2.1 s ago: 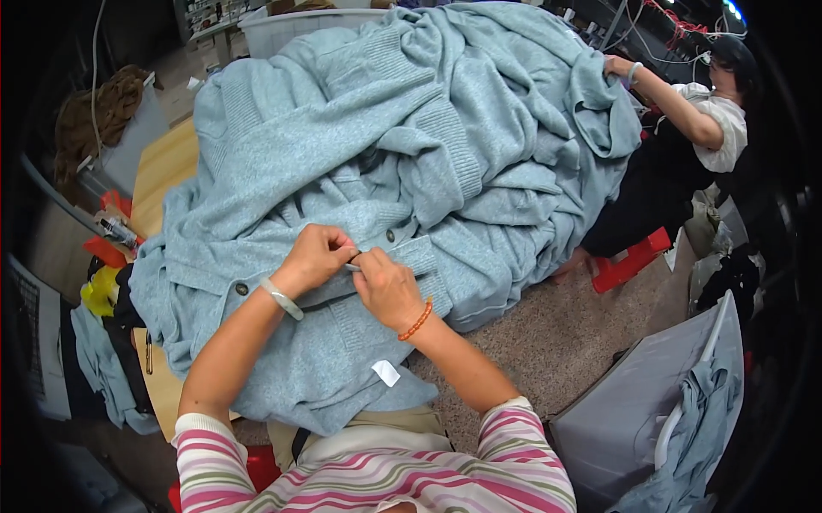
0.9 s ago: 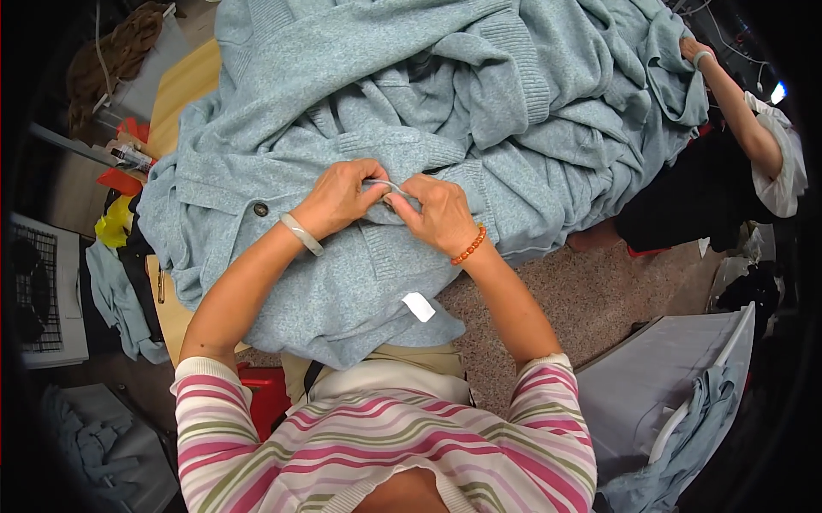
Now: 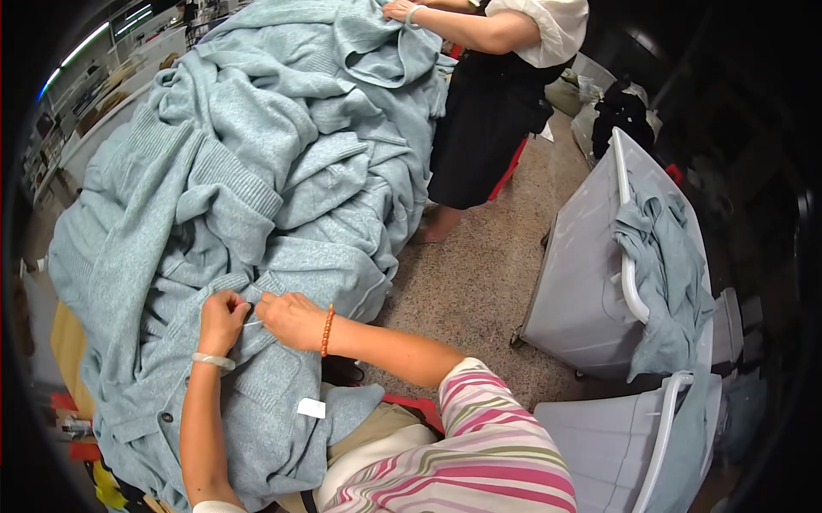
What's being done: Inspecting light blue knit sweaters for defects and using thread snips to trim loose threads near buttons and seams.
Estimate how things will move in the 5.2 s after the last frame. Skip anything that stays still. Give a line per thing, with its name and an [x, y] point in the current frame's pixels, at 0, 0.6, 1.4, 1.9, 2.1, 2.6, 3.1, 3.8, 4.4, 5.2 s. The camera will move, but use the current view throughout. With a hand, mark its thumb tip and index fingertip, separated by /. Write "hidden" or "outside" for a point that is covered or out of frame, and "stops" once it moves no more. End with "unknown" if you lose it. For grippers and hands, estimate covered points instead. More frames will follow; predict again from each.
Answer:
light blue buttoned cardigan: [238, 385] [247, 397] [196, 425] [186, 475] [186, 473] [269, 376] [692, 196] [534, 411] stops
light blue buttoned cardigan: hidden hidden hidden [121, 461] [121, 461] [121, 461] [121, 461] [141, 434] [168, 462] [226, 482]
left hand: [246, 307]/[242, 306] [254, 332]/[254, 319] [250, 341]/[242, 336] [205, 494]/[189, 489] [194, 500]/[180, 493] [304, 479]/[292, 470] [277, 429]/[272, 420] [148, 411]/[141, 409] [331, 459]/[314, 441] [252, 393]/[236, 354]
right hand: [271, 320]/[269, 316] [264, 326]/[262, 315] [269, 331]/[273, 329] [248, 347]/[233, 334] [238, 441]/[185, 406] [374, 271]/[365, 247] [714, 198]/[725, 193] [313, 270]/[302, 264] [194, 368]/[182, 352] [393, 220]/[362, 185]

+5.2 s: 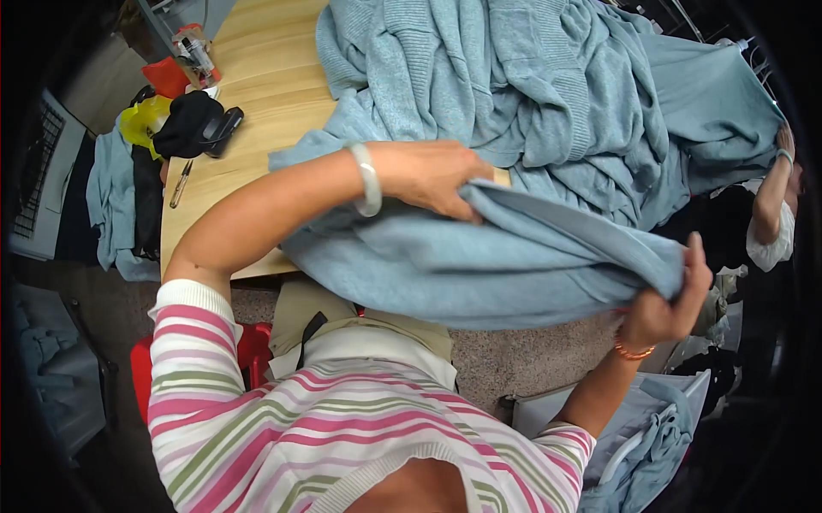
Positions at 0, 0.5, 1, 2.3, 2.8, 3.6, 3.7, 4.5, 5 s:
light blue buttoned cardigan: [462, 250] [622, 280] [583, 219] [409, 192] [368, 188] [335, 139] [330, 156] [350, 149] [350, 140]
left hand: [472, 221]/[488, 188] [659, 238]/[656, 229] [434, 230]/[450, 229] [338, 274]/[344, 239] [297, 163]/[294, 147] [200, 118]/[203, 125] [207, 152]/[204, 156] [267, 62]/[283, 70] [263, 60]/[278, 66]
right hand: [672, 261]/[693, 238] [749, 312]/[749, 313] unknown

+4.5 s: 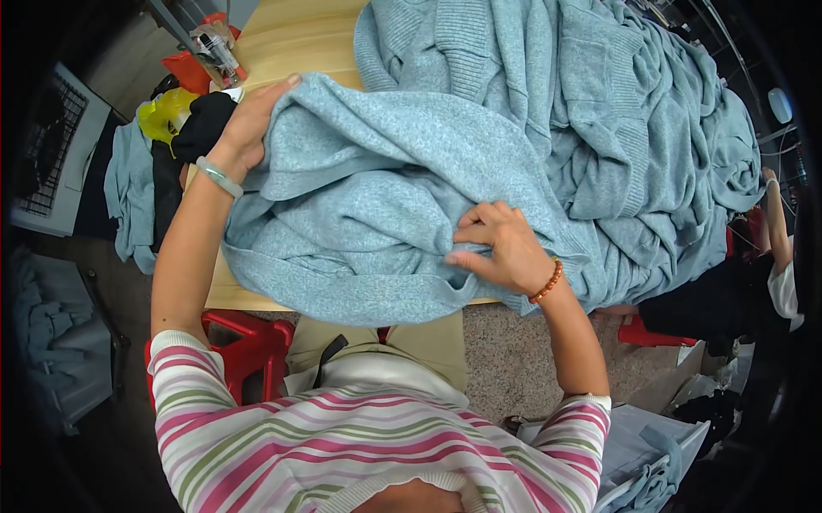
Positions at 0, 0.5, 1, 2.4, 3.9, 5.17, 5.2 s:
light blue buttoned cardigan: [385, 205] [384, 196] [382, 181] [424, 207] [384, 189] [382, 200] [382, 200]
paper cup of tea: hidden hidden hidden hidden [186, 380] [357, 496] [372, 507]
left hand: [292, 75]/[311, 84] [287, 73]/[306, 80] [236, 53]/[267, 51] [308, 240]/[326, 203] [190, 371]/[181, 380] outside/[377, 457] outside/[405, 471]
right hand: [459, 260]/[461, 243] [502, 172]/[511, 155] [501, 130]/[506, 98] [603, 244]/[593, 211] [460, 224]/[458, 218] [446, 233]/[440, 224] [446, 233]/[440, 225]

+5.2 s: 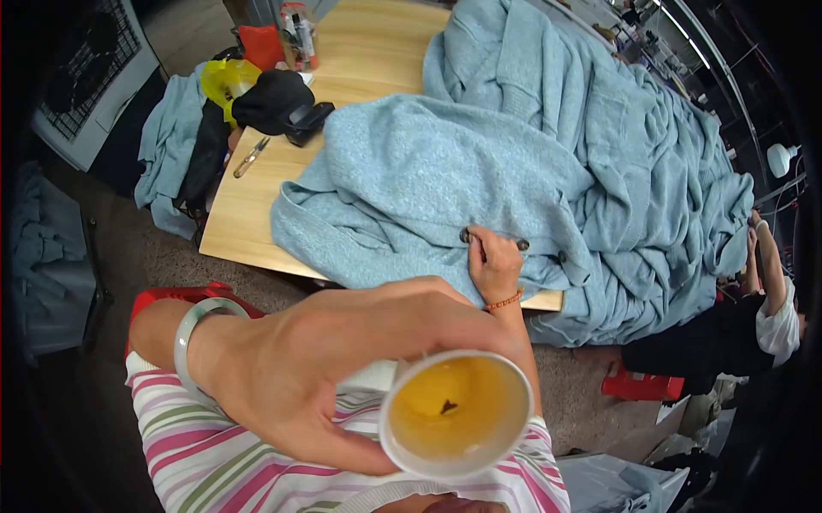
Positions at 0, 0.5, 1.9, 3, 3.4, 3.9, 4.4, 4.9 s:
paper cup of tea: [455, 414] [502, 463] [478, 421] [450, 320] [461, 437] [437, 426] [414, 419] [384, 404]
left hand: [420, 472]/[511, 343] [510, 483]/[563, 402] [508, 430]/[524, 349] [429, 375]/[480, 272] [457, 461]/[500, 387] [432, 487]/[507, 433] [398, 480]/[470, 429] [358, 458]/[418, 400]

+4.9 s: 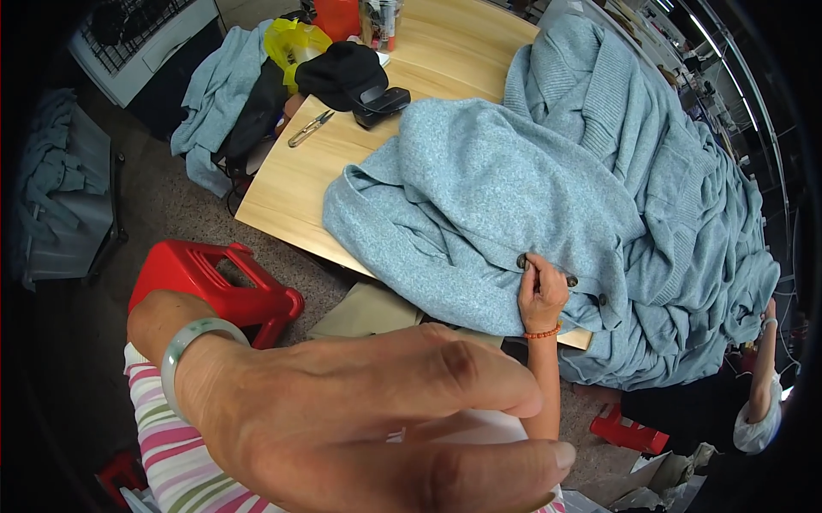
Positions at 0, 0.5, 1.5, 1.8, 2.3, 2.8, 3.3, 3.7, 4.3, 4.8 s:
paper cup of tea: [473, 446] [194, 251] [166, 293] [170, 300] stops
left hand: [447, 501]/[534, 455] [246, 293]/[214, 204] [172, 290]/[153, 303] [232, 275]/[219, 258] [465, 322]/[471, 308] [454, 311]/[464, 301] [506, 256]/[508, 249] [499, 281]/[496, 280] [482, 278]/[490, 274] [479, 272]/[481, 267]
right hand: [531, 264]/[529, 256] [535, 263]/[533, 254] [539, 290]/[541, 283] [493, 307]/[504, 288] [486, 328]/[491, 319] [480, 325]/[487, 319] [489, 312]/[494, 306] [504, 299]/[521, 280] [498, 301]/[500, 281] [499, 306]/[505, 299]

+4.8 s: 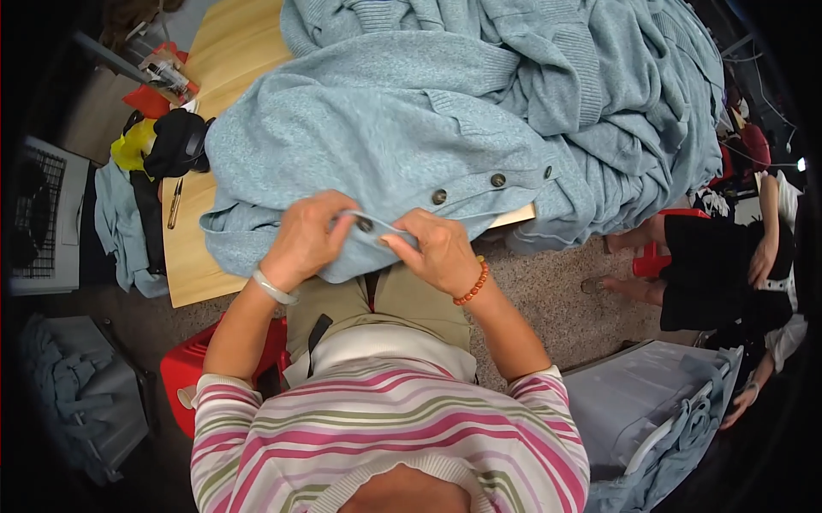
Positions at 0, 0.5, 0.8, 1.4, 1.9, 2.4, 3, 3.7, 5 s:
left hand: [351, 221]/[352, 214] [421, 201]/[425, 194] [421, 204]/[420, 200] [404, 236]/[411, 216] [387, 225]/[391, 219] [391, 215]/[387, 207] [465, 223]/[461, 221] [445, 232]/[451, 226] [504, 212]/[505, 206]
right hand: [398, 237]/[400, 226] [434, 239]/[434, 227] [430, 229]/[433, 212] [420, 242]/[423, 217] [416, 239]/[411, 232] [458, 249]/[462, 241] [477, 248]/[475, 236] [468, 247]/[465, 226] [510, 238]/[513, 228]

